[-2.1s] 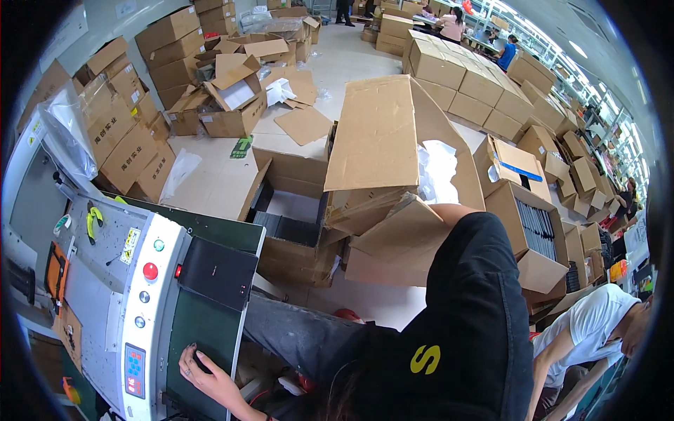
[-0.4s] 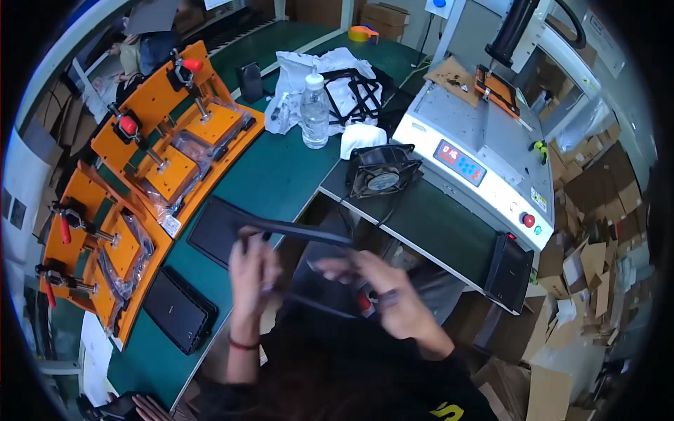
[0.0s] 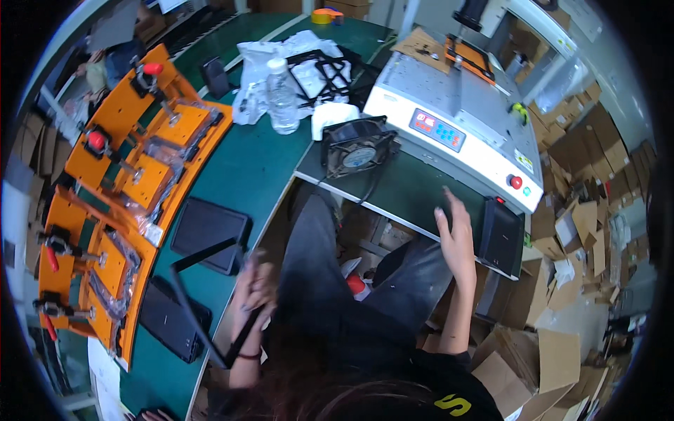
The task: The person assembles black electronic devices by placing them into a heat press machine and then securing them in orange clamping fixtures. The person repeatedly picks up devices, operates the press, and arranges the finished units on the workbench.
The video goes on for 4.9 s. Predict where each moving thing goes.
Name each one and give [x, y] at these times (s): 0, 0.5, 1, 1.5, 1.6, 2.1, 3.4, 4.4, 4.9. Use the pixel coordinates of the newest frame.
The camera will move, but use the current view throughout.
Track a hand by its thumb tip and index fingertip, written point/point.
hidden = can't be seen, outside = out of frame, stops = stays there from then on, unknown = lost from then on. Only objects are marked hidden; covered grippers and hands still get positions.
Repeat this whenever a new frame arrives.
black rectangular plastic bezel: [214, 299] [310, 259] [399, 218] [467, 179] [458, 173] [455, 181] [456, 162] [507, 191] [478, 87]
black rectangular plastic bezel: [471, 58] [471, 58] [471, 58] [471, 58] [471, 58] [471, 58] [471, 58] [466, 84] [405, 158]
left hand: [246, 263]/[261, 252] [369, 277]/[380, 300] [359, 205]/[372, 199] [427, 191]/[434, 180] [428, 187]/[433, 176] [423, 189]/[427, 178] [422, 186]/[423, 168] [495, 91]/[452, 44] [422, 202]/[340, 98]
right hand: [435, 215]/[442, 191] [371, 273]/[358, 263] [415, 269]/[406, 261] [430, 217]/[428, 205] [435, 206]/[433, 195] [434, 206]/[431, 198] [442, 209]/[443, 203] [463, 210]/[471, 203] [472, 99]/[467, 97]

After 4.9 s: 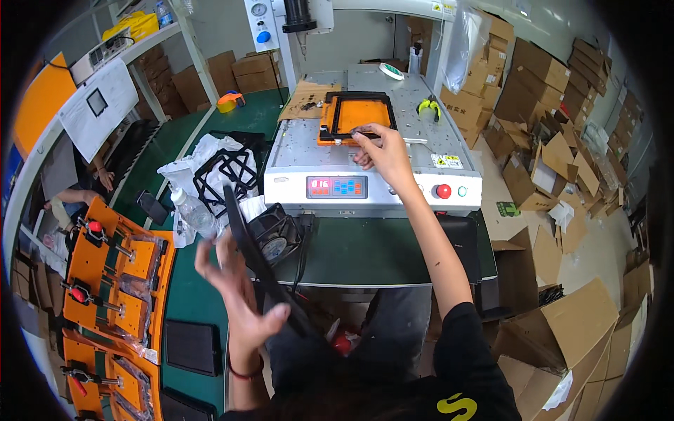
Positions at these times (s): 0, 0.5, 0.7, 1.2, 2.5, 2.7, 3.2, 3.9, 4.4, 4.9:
black rectangular plastic bezel: [360, 116] [359, 115] [356, 100] stops
black rectangular plastic bezel: [263, 263] [245, 296] [252, 298] [350, 277] [350, 314] [345, 311] [338, 296] [337, 299] [334, 298] [300, 317]
black tablet back cover: [460, 244] [460, 244] [460, 244] [460, 244] [454, 250] [453, 251] [393, 290] [341, 298] [339, 297] [303, 317]
left hand: [286, 299]/[203, 232] [277, 336]/[211, 275] [271, 342]/[220, 275] [368, 319]/[322, 246] [301, 295]/[375, 282] [298, 294]/[369, 279] [296, 298]/[351, 262] unknown
right hand: [355, 135]/[353, 134] [386, 143]/[388, 130] [465, 197]/[467, 178] [450, 220]/[464, 193] [436, 285]/[472, 265] [445, 289]/[478, 259] [408, 349]/[416, 294] [350, 352]/[358, 308] [349, 347]/[356, 308] [328, 316]/[321, 301]

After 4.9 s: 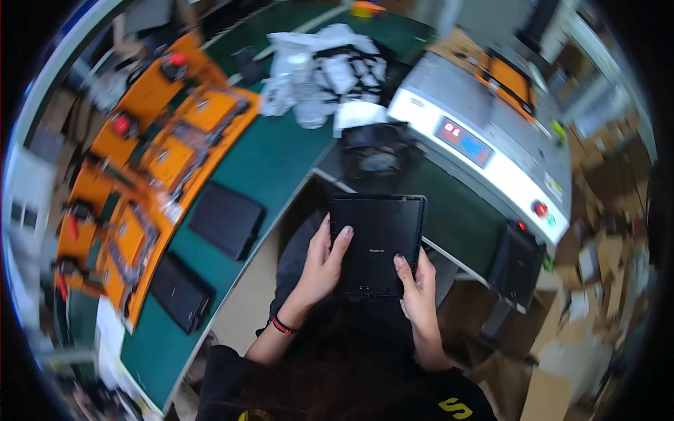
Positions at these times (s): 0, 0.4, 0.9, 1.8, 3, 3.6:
black rectangular plastic bezel: [377, 245] [275, 276] [161, 337] [261, 183] [145, 309] [128, 294]
black tablet back cover: [377, 247] [273, 279] [155, 341] [259, 184] [140, 311] [125, 295]
left hand: [349, 228]/[353, 209] [255, 299]/[233, 274] [163, 353]/[158, 334] [172, 153]/[147, 147] [27, 245]/[30, 239] [101, 306]/[107, 301]
right hand: [396, 258]/[395, 239] [298, 282]/[291, 261] [208, 359]/[172, 353] [284, 237]/[272, 231] [166, 334]/[159, 330] [132, 309]/[129, 305]

